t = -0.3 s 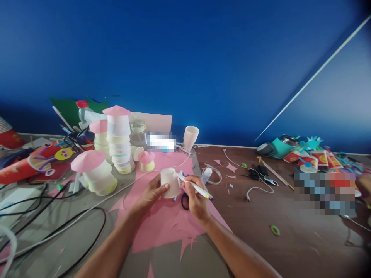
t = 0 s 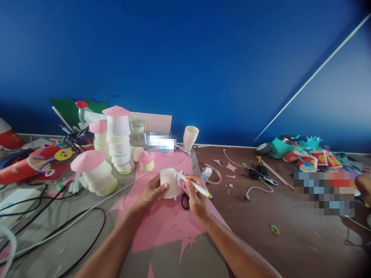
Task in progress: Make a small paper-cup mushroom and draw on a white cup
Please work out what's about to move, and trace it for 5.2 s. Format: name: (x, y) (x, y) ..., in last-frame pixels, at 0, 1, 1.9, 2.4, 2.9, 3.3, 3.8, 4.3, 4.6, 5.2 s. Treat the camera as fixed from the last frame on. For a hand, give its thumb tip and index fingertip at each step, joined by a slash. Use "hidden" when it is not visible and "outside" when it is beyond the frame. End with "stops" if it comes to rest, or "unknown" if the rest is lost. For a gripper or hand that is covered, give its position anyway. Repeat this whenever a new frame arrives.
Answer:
white marker with yellow end: (193, 185) (188, 195) (195, 189) (189, 192) (194, 188) (191, 189) (196, 182) (187, 189) (190, 191) (186, 195)
right hand: (189, 181)/(184, 181) (183, 191)/(179, 192) (188, 185)/(184, 187) (182, 189)/(178, 190) (188, 184)/(184, 185) (186, 185)/(182, 186) (192, 181)/(187, 173) (181, 190)/(177, 180) (187, 193)/(182, 179) (182, 195)/(175, 186)

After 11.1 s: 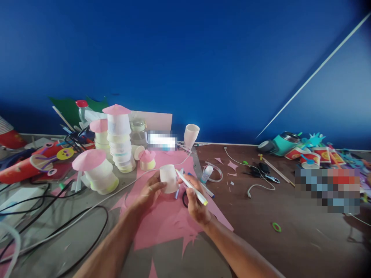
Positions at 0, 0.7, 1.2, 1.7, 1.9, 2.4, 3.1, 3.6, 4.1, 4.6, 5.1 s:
white marker with yellow end: (192, 188) (188, 194) (185, 194) (192, 189) (190, 191) (193, 186) (190, 193) (187, 193) (189, 195) (191, 191) (192, 188)
left hand: (168, 183)/(172, 172) (174, 185)/(174, 174) (175, 186)/(174, 176) (172, 186)/(174, 174) (174, 186)/(175, 173) (171, 184)/(173, 172) (172, 185)/(174, 174) (174, 186)/(175, 176) (173, 186)/(174, 176) stops
right hand: (190, 189)/(180, 180) (184, 194)/(177, 184) (181, 194)/(174, 185) (187, 188)/(180, 183) (185, 189)/(179, 183) (191, 187)/(181, 177) (186, 191)/(178, 182) (183, 192)/(176, 183) (183, 192)/(176, 186) (185, 187)/(179, 182) (187, 185)/(180, 181)

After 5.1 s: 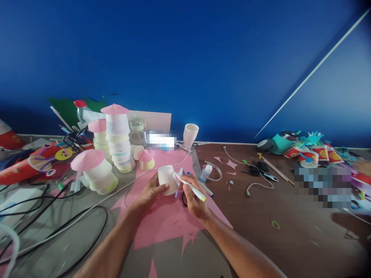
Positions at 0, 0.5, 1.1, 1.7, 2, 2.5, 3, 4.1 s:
white marker with yellow end: (191, 188) (186, 194) (190, 190) (186, 193) (189, 191) (190, 191) (192, 184) (184, 191)
right hand: (186, 185)/(179, 180) (181, 193)/(174, 187) (184, 187)/(178, 183) (180, 192)/(173, 185) (183, 188)/(176, 183) (184, 189)/(177, 183) (188, 184)/(183, 171) (179, 190)/(173, 179)

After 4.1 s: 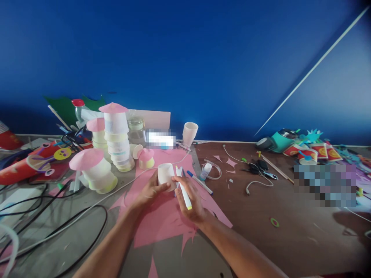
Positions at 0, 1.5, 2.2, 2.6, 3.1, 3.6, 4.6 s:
white marker with yellow end: (184, 190) (179, 199) (181, 196) (183, 194) (188, 190) (186, 186) (185, 186)
left hand: (170, 182)/(171, 171) (171, 181)/(170, 173) (172, 180)/(170, 173) (172, 181)/(170, 173) (171, 181)/(172, 171) (169, 181)/(171, 171) (161, 177)/(166, 177)
right hand: (178, 189)/(173, 178) (173, 198)/(167, 187) (175, 194)/(168, 185) (177, 193)/(170, 184) (183, 188)/(176, 182) (182, 186)/(176, 174) (179, 188)/(175, 175)

